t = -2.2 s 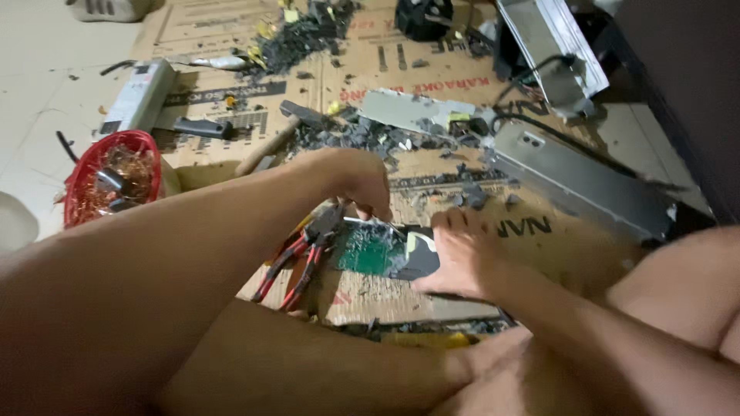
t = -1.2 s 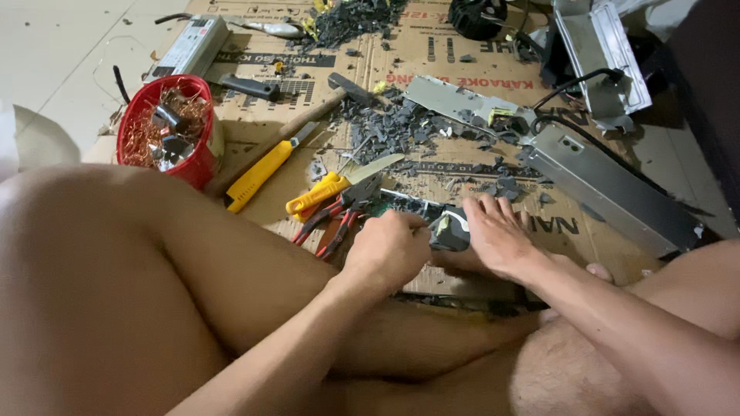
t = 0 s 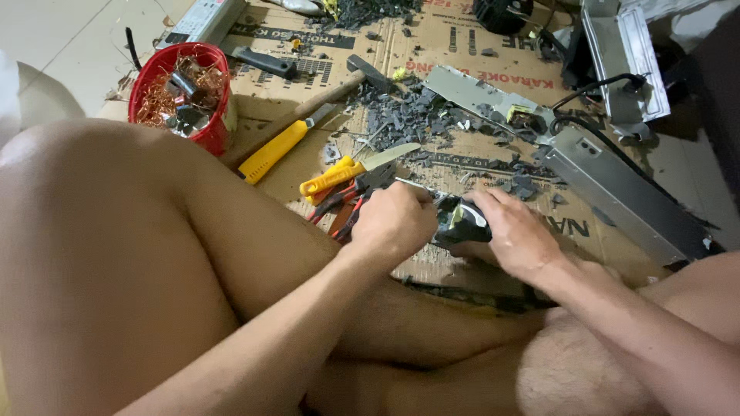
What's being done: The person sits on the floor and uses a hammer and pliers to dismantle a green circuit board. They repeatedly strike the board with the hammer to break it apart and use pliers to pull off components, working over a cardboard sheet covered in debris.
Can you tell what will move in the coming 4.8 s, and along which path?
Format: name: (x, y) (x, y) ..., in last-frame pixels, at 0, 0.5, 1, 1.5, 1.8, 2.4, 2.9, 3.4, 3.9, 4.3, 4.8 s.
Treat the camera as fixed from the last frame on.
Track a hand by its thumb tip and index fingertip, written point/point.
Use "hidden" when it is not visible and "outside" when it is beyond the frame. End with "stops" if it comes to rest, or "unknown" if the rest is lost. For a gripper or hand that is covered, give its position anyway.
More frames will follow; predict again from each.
green circuit board partly encased in dark grey potting: (456, 222) (453, 221) (448, 221) (444, 216) (462, 227) (449, 224) (450, 218) (426, 211) (409, 210) (448, 218) (458, 224)
left hand: (423, 209)/(432, 211) (436, 200)/(438, 208) (440, 186)/(436, 187) (448, 171)/(441, 174) (476, 209)/(462, 190) (454, 181)/(439, 192) (462, 175)/(455, 183) (478, 191)/(471, 192) (465, 207)/(467, 221) (441, 235)/(449, 238) (461, 193)/(454, 175)
right hand: (486, 230)/(460, 198) (475, 230)/(466, 202) (452, 245)/(466, 209) (450, 244)/(467, 205) (444, 238)/(470, 207) (451, 246)/(466, 210) (451, 241)/(472, 207) (470, 238)/(479, 230) (470, 245)/(466, 206) (487, 216)/(469, 205) (445, 238)/(467, 211)

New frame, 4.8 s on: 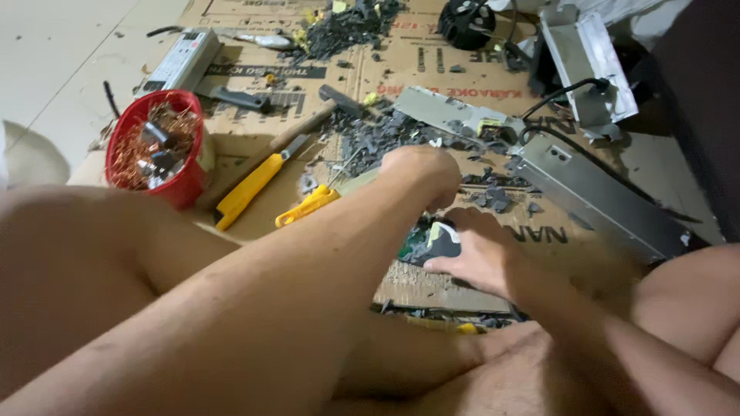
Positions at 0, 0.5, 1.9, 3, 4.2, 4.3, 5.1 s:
green circuit board partly encased in dark grey potting: (432, 242) (383, 234) (470, 232) (465, 243) (471, 246) stops
screwdriver with amber-brown handle: hidden hidden (373, 223) (351, 247) (377, 256) (380, 254) (391, 251)
left hand: (431, 212)/(425, 194) (447, 225)/(446, 245) (358, 232)/(355, 213) (332, 260)/(315, 234) (377, 276)/(376, 271) (376, 279)/(381, 273) (399, 260)/(404, 257)
right hand: (419, 258)/(442, 228) (447, 261)/(439, 235) (480, 263)/(479, 204) (484, 279)/(473, 216) (433, 268)/(421, 217) (435, 271)/(420, 219) (436, 270)/(428, 225)

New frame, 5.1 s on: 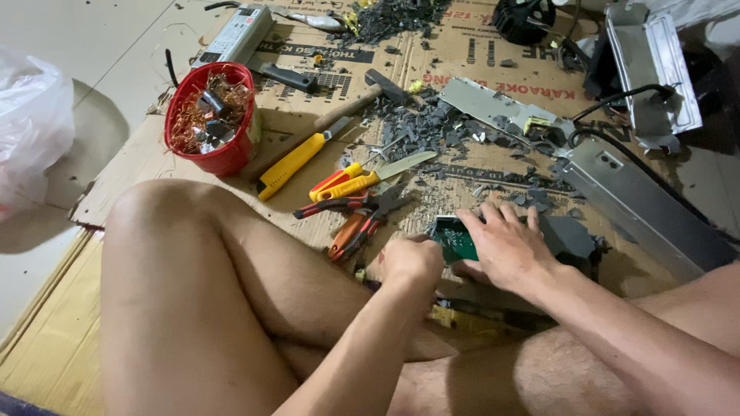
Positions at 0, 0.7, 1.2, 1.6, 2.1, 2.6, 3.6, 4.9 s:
screwdriver with amber-brown handle: (423, 239) (416, 236) (409, 234) (404, 227) (405, 225) hidden hidden (385, 225)
left hand: (430, 249)/(435, 247) (421, 253)/(426, 253) (424, 241)/(426, 240) (408, 236)/(418, 241) (412, 233)/(424, 237) (416, 253)/(416, 251) (404, 244)/(418, 250) (397, 237)/(405, 227)
right hand: (465, 264)/(462, 219) (476, 260)/(462, 216) (466, 262)/(461, 211) (442, 262)/(457, 211) (440, 259)/(458, 213) (453, 257)/(457, 211) (443, 237)/(456, 227) (449, 225)/(459, 224)

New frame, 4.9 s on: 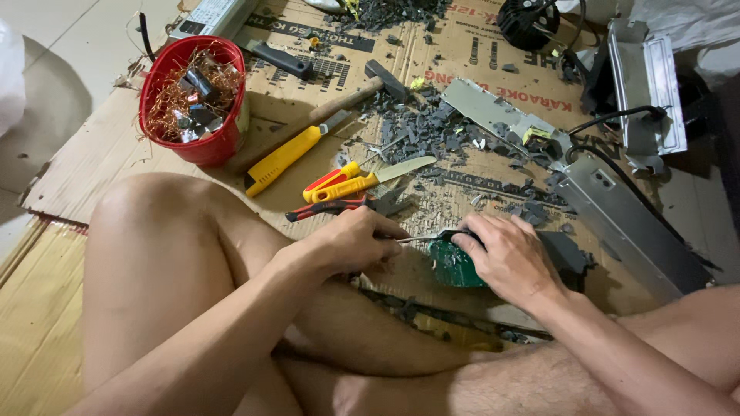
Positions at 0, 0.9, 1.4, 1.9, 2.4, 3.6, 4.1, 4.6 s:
green circuit board partly encased in dark grey potting: (504, 261) (504, 262) (519, 234) (507, 251) (512, 258) (489, 268) (480, 271) (489, 272)
pliers with red and black handles: (353, 207) (353, 207) (353, 207) (365, 201) (368, 209) (360, 214) stops
screwdriver with amber-brown handle: (395, 240) (388, 213) (366, 230) (364, 223) (326, 230) stops
brush with orange handle: hidden hidden hidden (382, 195) hidden (347, 237) stops
left hand: (402, 249)/(407, 237) (379, 224)/(373, 229) (363, 220)/(351, 194) (362, 203)/(346, 195) (384, 232)/(359, 207) (452, 266)/(437, 252) (453, 258)/(440, 253) (440, 265)/(439, 268)
right hand: (453, 237)/(460, 235) (453, 242)/(456, 234) (493, 206)/(497, 201) (469, 223)/(466, 215) (478, 242)/(472, 233) (450, 236)/(460, 239) (450, 231)/(455, 244) (470, 243)/(469, 250)

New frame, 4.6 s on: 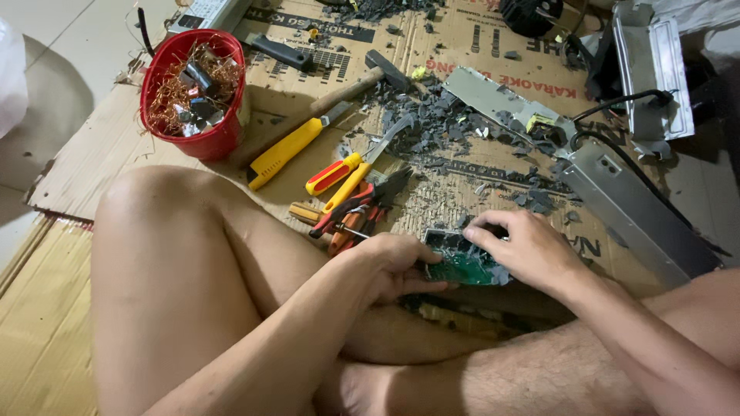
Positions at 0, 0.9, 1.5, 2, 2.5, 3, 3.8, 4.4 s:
green circuit board partly encased in dark grey potting: (491, 261) (497, 252) (501, 239) (513, 214) (532, 206) (540, 193) (610, 188) (599, 191)
hammer with wooden handle: (321, 105) (321, 105) (321, 105) (321, 105) (317, 104) (331, 119) (342, 114) (549, 184)
yellow utility knife: (293, 147) (293, 147) (293, 147) (293, 147) (293, 147) (321, 150) (344, 169) (359, 162)
left hand: (442, 255)/(442, 259) (444, 248)/(440, 251) (439, 236)/(438, 234) (434, 227)/(436, 228) (321, 158)/(314, 137) (333, 164)/(293, 144) (354, 143)/(331, 168) (493, 231)/(448, 260)
right hand: (472, 232)/(471, 239) (503, 199)/(505, 195) (571, 198)/(600, 225) (565, 180)/(596, 194) (600, 173)/(600, 181) (605, 191)/(592, 199) (678, 184)/(697, 206) (646, 173)/(650, 180)

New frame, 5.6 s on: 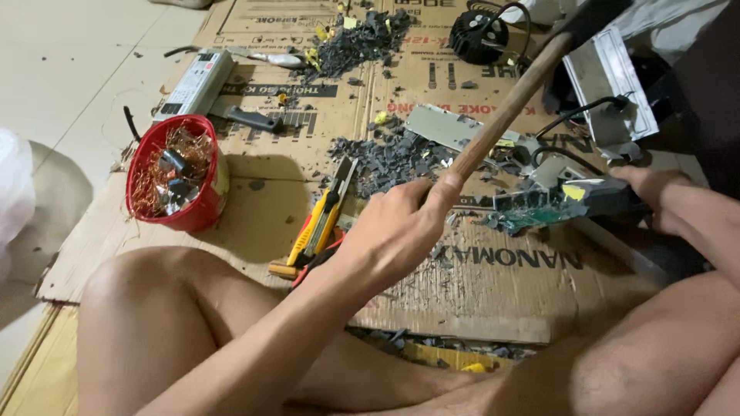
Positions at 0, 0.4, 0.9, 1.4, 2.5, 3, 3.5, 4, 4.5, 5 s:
green circuit board partly encased in dark grey potting: (567, 201) (567, 204) (565, 199) (533, 192) (461, 250) (464, 261) (459, 260) stops
hammer with wooden handle: (495, 127) (522, 162) (536, 147) (382, 177) (281, 194) stops
pliers with red and black handles: (321, 259) (321, 259) (321, 259) (321, 259) (349, 248) (342, 237) (307, 159) (343, 251) (360, 255) (364, 260)
knife with yellow handle: (338, 205) (338, 205) (338, 205) hidden (334, 214) (325, 223) (315, 235) hidden hidden hidden
left hand: (455, 171)/(448, 224) (468, 219)/(442, 241) (465, 214)/(446, 223) (360, 204)/(344, 229) (357, 272)/(330, 251) (355, 259)/(324, 232) (329, 196)/(311, 194) (339, 248)/(335, 242) (363, 262)/(357, 255) (352, 274)/(352, 258)
right hand: (608, 167)/(618, 183) (608, 171)/(613, 181) (602, 168)/(613, 181) (586, 154)/(606, 167) (481, 277)/(487, 215) (497, 283)/(484, 224) (494, 282)/(486, 222) (495, 282)/(482, 223) (448, 302)/(471, 224) (451, 296)/(473, 228)

